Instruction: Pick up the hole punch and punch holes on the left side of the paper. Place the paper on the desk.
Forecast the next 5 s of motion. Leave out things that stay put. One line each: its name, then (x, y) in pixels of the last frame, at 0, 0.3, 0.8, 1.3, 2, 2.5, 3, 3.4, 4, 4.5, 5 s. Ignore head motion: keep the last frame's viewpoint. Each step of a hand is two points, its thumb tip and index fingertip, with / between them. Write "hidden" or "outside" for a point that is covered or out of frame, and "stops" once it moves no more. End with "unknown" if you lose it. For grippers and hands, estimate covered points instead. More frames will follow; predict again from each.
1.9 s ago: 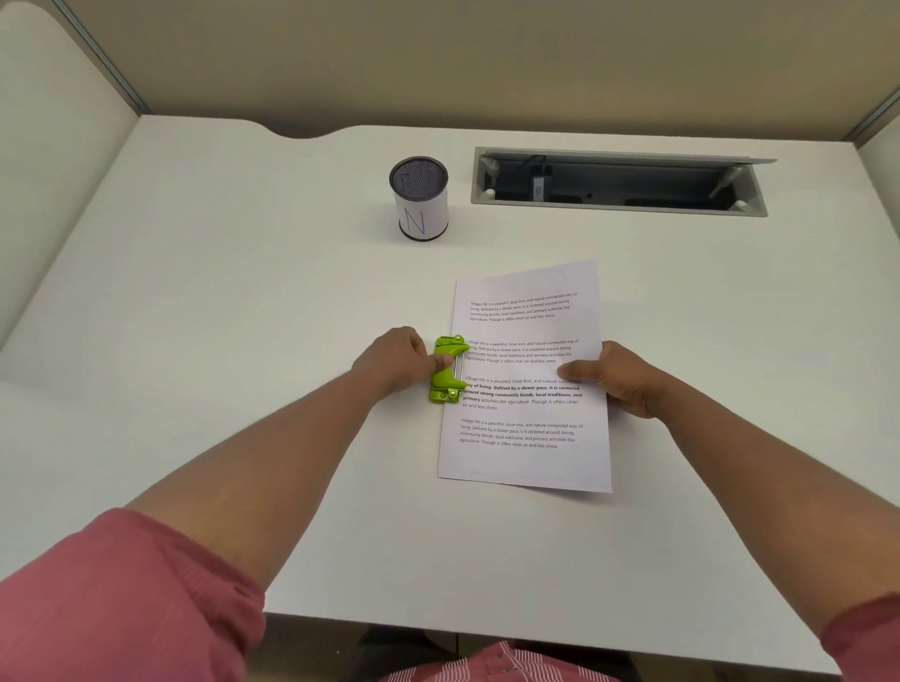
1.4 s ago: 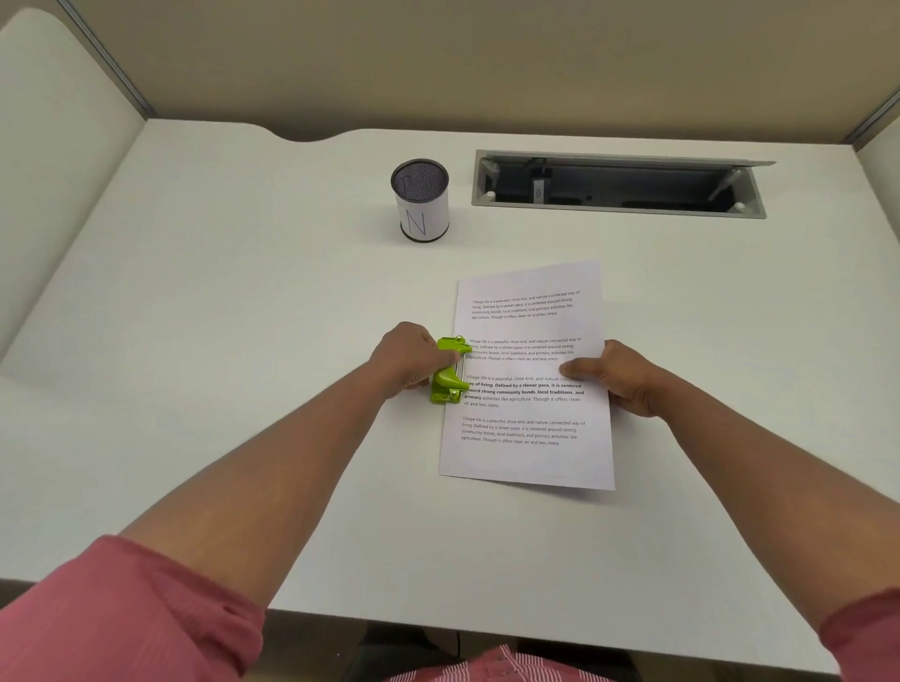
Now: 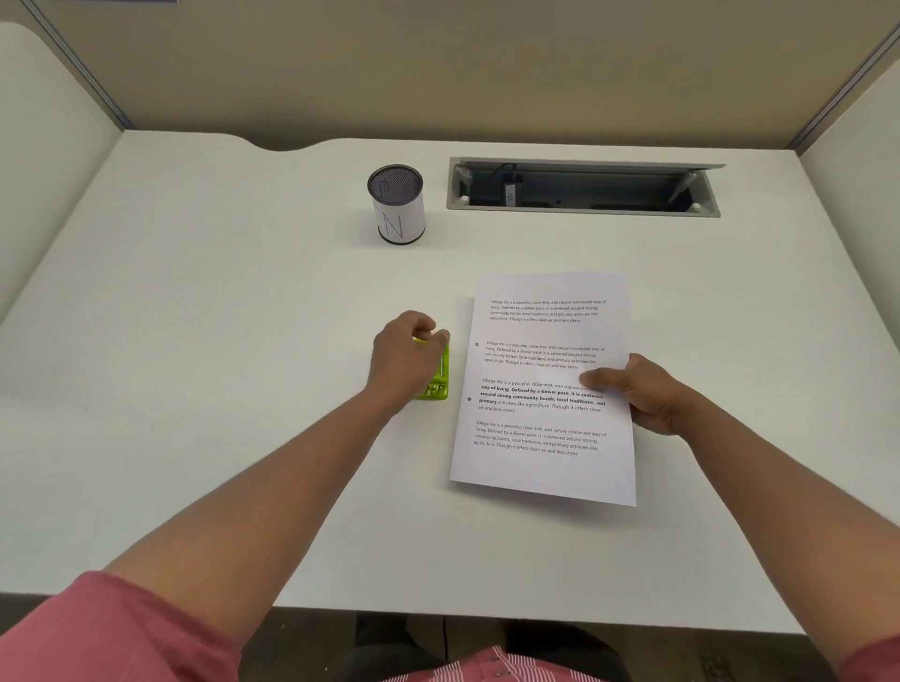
printed white paper: (546, 382) (560, 359) (627, 307) (637, 328) (638, 316) (631, 359) (618, 317) (607, 309) (603, 310) stops
left hand: (443, 330)/(431, 327) (501, 335)/(481, 307) (558, 309)/(586, 294) (582, 328)/(603, 307) (606, 262)/(520, 156) (601, 269)/(628, 270) (536, 261)/(555, 238) (527, 293)/(544, 276) (526, 324)/(533, 309) (520, 320)/(522, 308) (517, 325)/(515, 311)
right hand: (580, 385)/(568, 365) (601, 364)/(586, 338) (667, 347)/(668, 323) (660, 379)/(664, 348) (707, 352)/(684, 355) (697, 356)/(668, 366) (702, 351)/(715, 322) (675, 375)/(674, 359) (652, 395)/(639, 373) (649, 394)/(638, 369) (649, 400)/(636, 377)

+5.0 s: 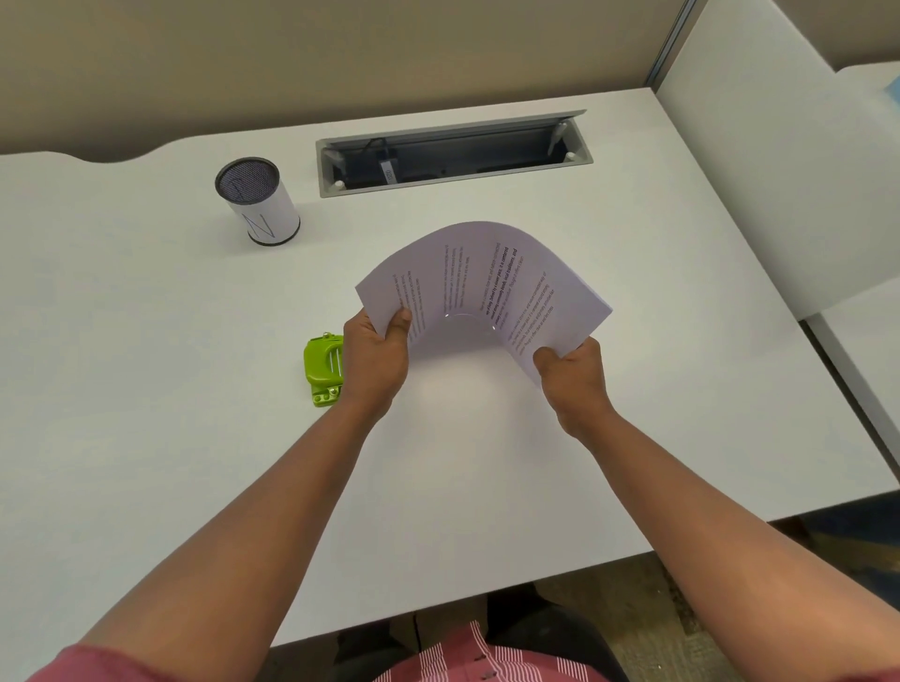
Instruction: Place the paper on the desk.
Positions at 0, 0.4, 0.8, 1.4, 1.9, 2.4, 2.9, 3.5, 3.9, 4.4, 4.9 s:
printed white paper: (478, 276) (491, 258) (481, 247) (510, 251) (516, 259) (521, 279) (608, 284) (637, 308) (637, 311) (626, 316) (622, 316)
left hand: (401, 309)/(398, 294) (386, 229)/(403, 244) (392, 155)/(405, 177) (461, 174)/(354, 28) (452, 252)/(470, 238) (458, 279)/(471, 266) (564, 288)/(574, 273) (600, 306)/(581, 286) (601, 308)/(581, 251) (599, 309)/(577, 273) (599, 310)/(578, 273)
right hand: (543, 356)/(527, 336) (558, 328)/(563, 291) (562, 266)/(614, 187) (569, 262)/(559, 249) (579, 280)/(576, 257) (571, 303)/(570, 282) (689, 277)/(692, 265) (702, 282)/(697, 280) (703, 285)/(695, 287) (668, 291)/(688, 255) (623, 319)/(627, 280)

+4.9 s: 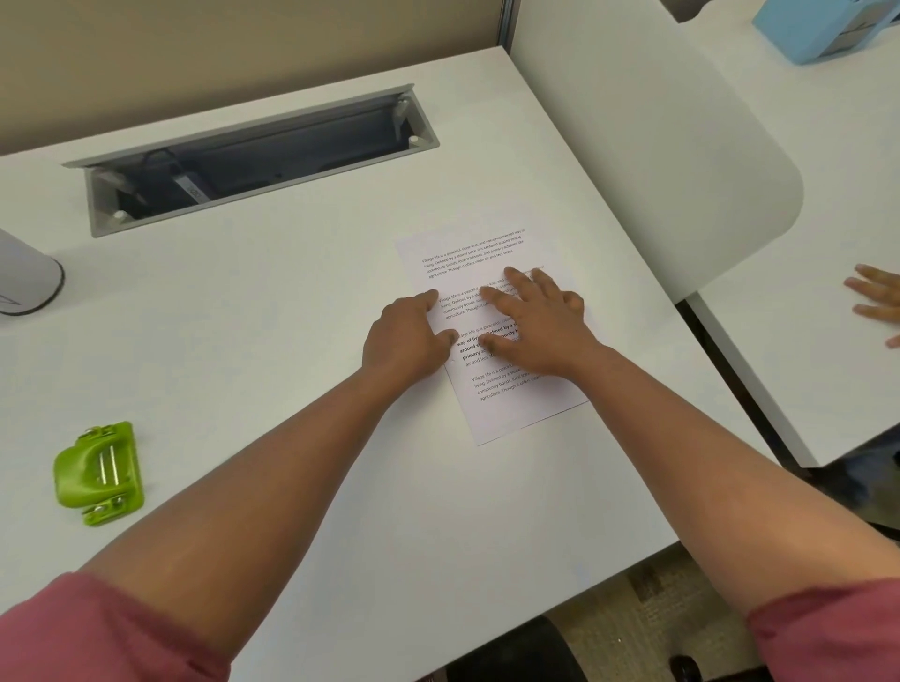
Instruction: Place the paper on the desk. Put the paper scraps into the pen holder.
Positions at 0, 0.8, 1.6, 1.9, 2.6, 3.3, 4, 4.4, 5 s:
green hole punch: (100, 471) (100, 471) (96, 478) (88, 479) (4, 501) outside outside stops
printed white paper: (495, 323) (511, 303) stops
left hand: (453, 330)/(428, 287) (301, 368)/(288, 347) (86, 468)/(56, 494) (61, 480)/(39, 499) outside outside outside (6, 472)/(12, 452) outside/(4, 441)
right hand: (482, 337)/(486, 286) (343, 384)/(339, 315) (141, 517)/(136, 416) (140, 514)/(141, 411) (122, 471)/(119, 428) (137, 444)/(142, 401) (139, 445)/(136, 405) (117, 440)/(127, 428) (122, 420)/(133, 428)

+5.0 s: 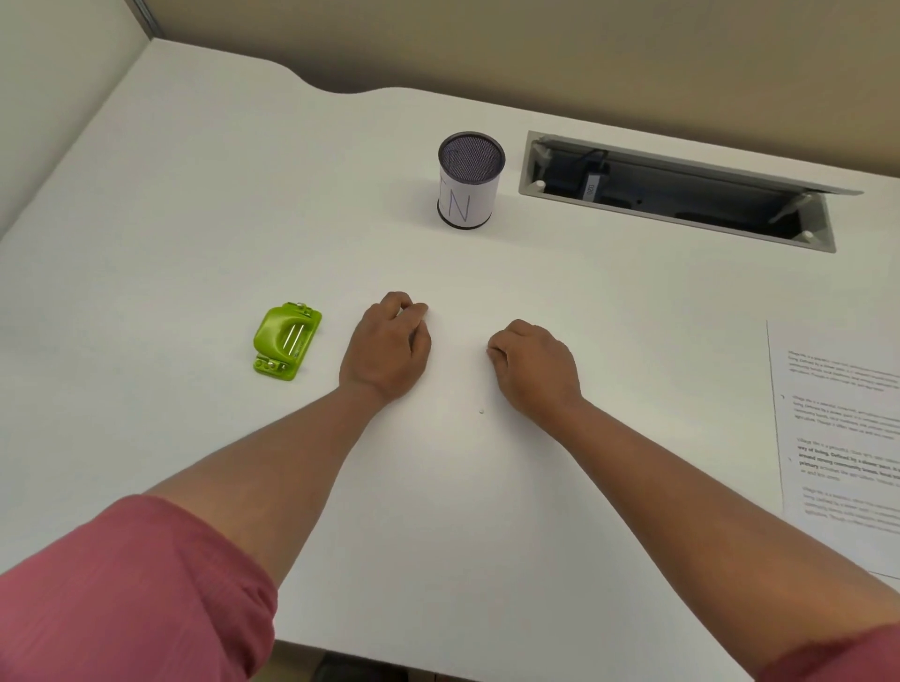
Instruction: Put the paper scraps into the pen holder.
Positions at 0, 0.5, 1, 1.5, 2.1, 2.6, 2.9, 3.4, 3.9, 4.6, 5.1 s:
tiny paper scrap: (491, 350) (490, 244) (473, 154) hidden hidden hidden hidden hidden hidden hidden hidden
tiny paper scrap: (482, 412) (482, 412) (482, 412) (482, 412) (482, 412) (477, 413) (478, 407) (489, 272) (478, 150) hidden hidden
right hand: (507, 349)/(503, 358) (493, 248)/(493, 264) (484, 146)/(480, 165) (488, 150)/(479, 157) (501, 401)/(494, 404) (487, 406)/(485, 415) (491, 411)/(496, 420) (496, 267)/(492, 275) (499, 154)/(487, 168) (492, 150)/(475, 147) (509, 194)/(509, 186)

